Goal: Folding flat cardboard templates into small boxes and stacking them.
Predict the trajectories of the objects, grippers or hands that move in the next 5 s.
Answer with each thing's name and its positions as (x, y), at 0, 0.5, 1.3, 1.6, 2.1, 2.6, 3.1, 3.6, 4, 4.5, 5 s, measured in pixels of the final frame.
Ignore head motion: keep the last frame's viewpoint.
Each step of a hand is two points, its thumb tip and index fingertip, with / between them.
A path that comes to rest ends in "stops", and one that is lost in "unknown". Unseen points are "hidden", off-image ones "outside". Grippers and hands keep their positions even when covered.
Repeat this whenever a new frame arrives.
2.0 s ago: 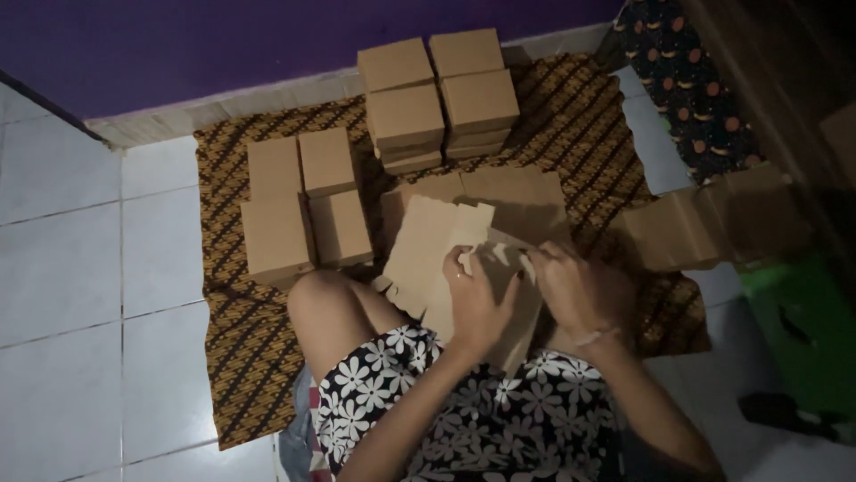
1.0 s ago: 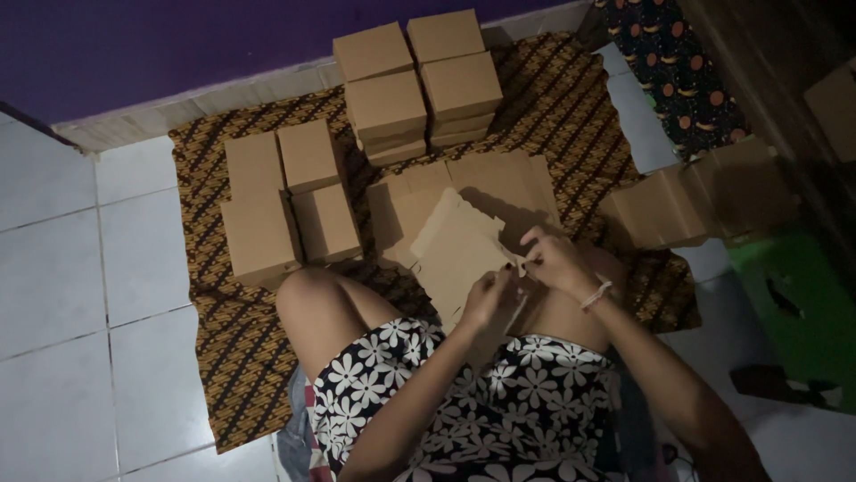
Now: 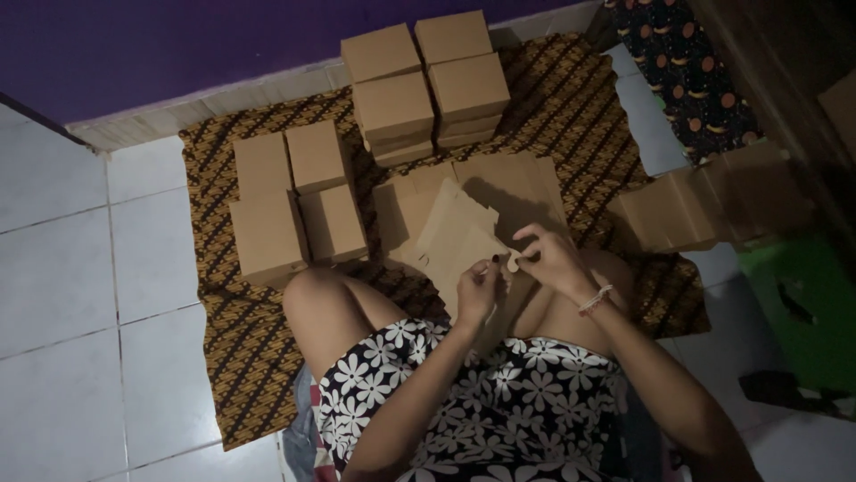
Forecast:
brown cardboard box template: (468, 257) (464, 256) (456, 254) (459, 251) (461, 249) (460, 249) (460, 247) (459, 246) (461, 247) (448, 250) (445, 239)
left hand: (496, 263)/(504, 271) (490, 262)/(501, 272) (485, 271)/(495, 270) (489, 270)/(495, 267) (493, 274)/(493, 262) (487, 273)/(489, 262) (483, 273)/(484, 263) (485, 270)/(487, 259) (484, 266)/(487, 256) (472, 254)/(477, 245) (467, 243)/(451, 251)
right hand: (518, 263)/(512, 242) (513, 262)/(510, 259) (496, 258)/(495, 261) (502, 254)/(494, 241) (500, 255)/(498, 231) (499, 252)/(497, 228) (491, 256)/(491, 236) (493, 247)/(497, 245) (490, 248)/(496, 243) (482, 255)/(485, 255) (489, 273)/(471, 249)

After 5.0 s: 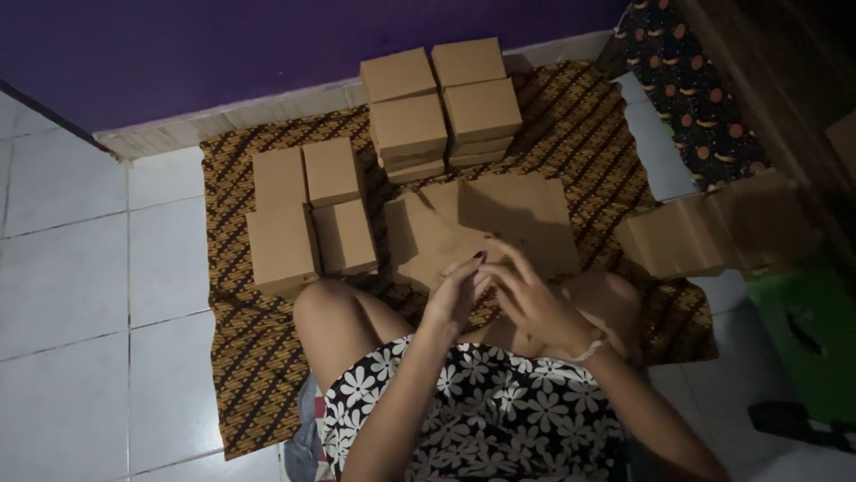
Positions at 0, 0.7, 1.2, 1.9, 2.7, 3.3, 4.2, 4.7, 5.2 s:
left hand: (479, 256)/(463, 264) (406, 248)/(408, 247) (460, 269)/(442, 258) (452, 264)/(457, 267) (473, 272)/(475, 262) (472, 278)/(473, 259) (472, 281)/(473, 263) (442, 251)/(440, 254) (414, 245)/(413, 251)
right hand: (500, 287)/(483, 262) (551, 287)/(534, 244) (512, 259)/(513, 248) (493, 273)/(500, 261) (499, 263)/(499, 258) (491, 265)/(492, 263) (479, 273)/(477, 270) (470, 282)/(450, 270) (504, 271)/(511, 240)

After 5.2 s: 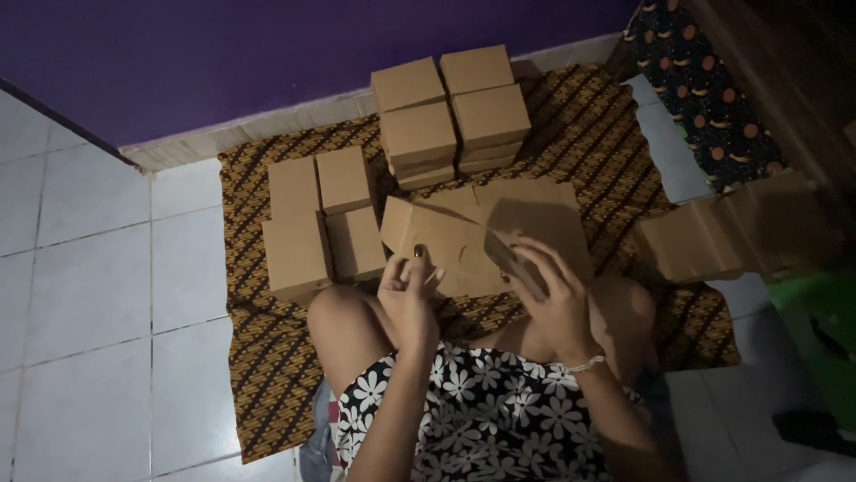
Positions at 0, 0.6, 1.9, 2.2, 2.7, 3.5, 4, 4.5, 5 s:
brown cardboard box template: (457, 249) (461, 248) (468, 262) (462, 272) stops
left hand: (420, 250)/(419, 257) (422, 240)/(417, 247) (481, 277)/(477, 275) (477, 265)/(472, 272) (471, 275)/(457, 262) (468, 265)/(461, 263) stops
right hand: (509, 275)/(515, 244) (505, 272)/(508, 265) (489, 237)/(491, 232) (485, 254)/(479, 253) (480, 246)/(478, 246) (478, 242)/(475, 241) stops

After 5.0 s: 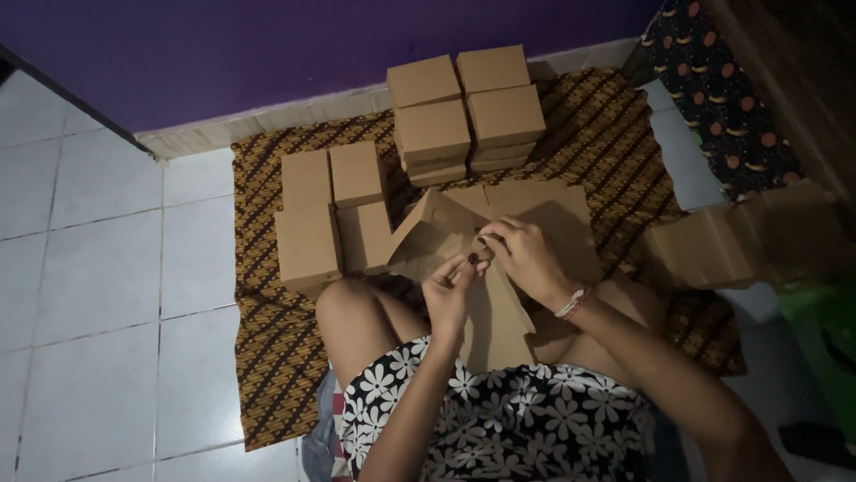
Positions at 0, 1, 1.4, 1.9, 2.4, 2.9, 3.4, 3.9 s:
brown cardboard box template: (468, 265) (463, 256) (447, 246) (459, 281) (492, 290) (463, 251) (466, 255) (459, 266)
left hand: (474, 263)/(466, 258) (465, 266)/(458, 252) (445, 256)/(449, 261) (420, 248)/(411, 264) (423, 239)/(430, 230) (452, 260)/(456, 229) (439, 241)/(449, 243) (450, 256)/(447, 265)
right hand: (485, 237)/(483, 236) (481, 255)/(480, 253) (484, 269)/(476, 262) (562, 245)/(563, 187) (531, 264)/(534, 226) (509, 230)/(494, 187) (502, 249)/(489, 221) (484, 250)/(480, 247)

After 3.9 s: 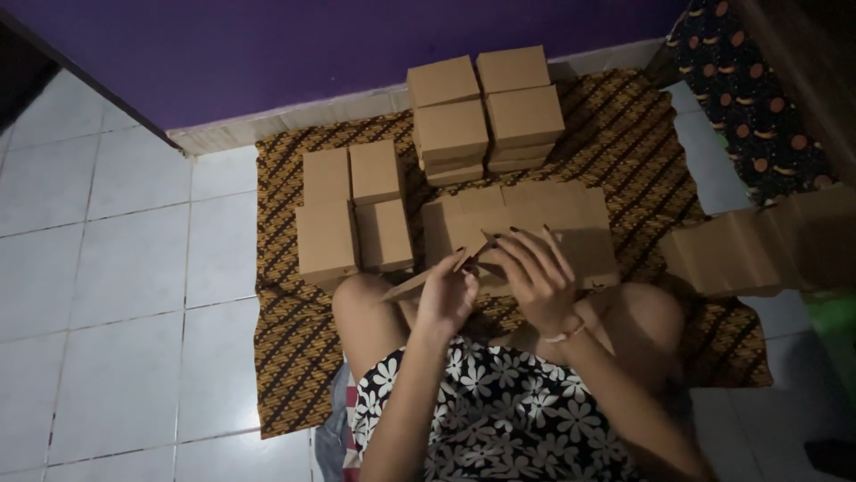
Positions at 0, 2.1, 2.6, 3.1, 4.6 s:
left hand: (463, 255)/(459, 264) (454, 289)/(455, 271) (484, 283)/(472, 271) (479, 293)/(479, 287) (491, 270)/(484, 266)
right hand: (496, 250)/(493, 247) (510, 243)/(513, 241) (506, 243)/(510, 242) (506, 244)/(511, 244) (507, 249)/(505, 248)

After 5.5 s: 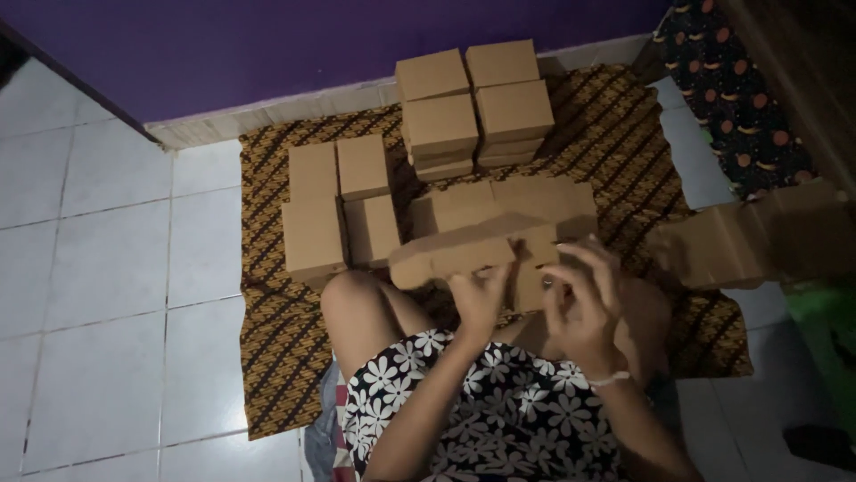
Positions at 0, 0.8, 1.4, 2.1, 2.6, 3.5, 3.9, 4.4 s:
brown cardboard box template: (481, 254) (500, 260) (506, 267) (487, 249) (487, 249) (498, 247) stops
left hand: (513, 272)/(492, 251) (542, 289)/(535, 297) (489, 265)/(492, 267) (510, 272)/(515, 258) (506, 275)/(506, 254) (516, 273)/(514, 254) (507, 270)/(508, 258) (512, 267)/(509, 255)
right hand: (545, 281)/(535, 265) (539, 263)/(529, 257) (540, 253)/(534, 253) (536, 261)/(539, 256) (531, 259)/(532, 258) stops

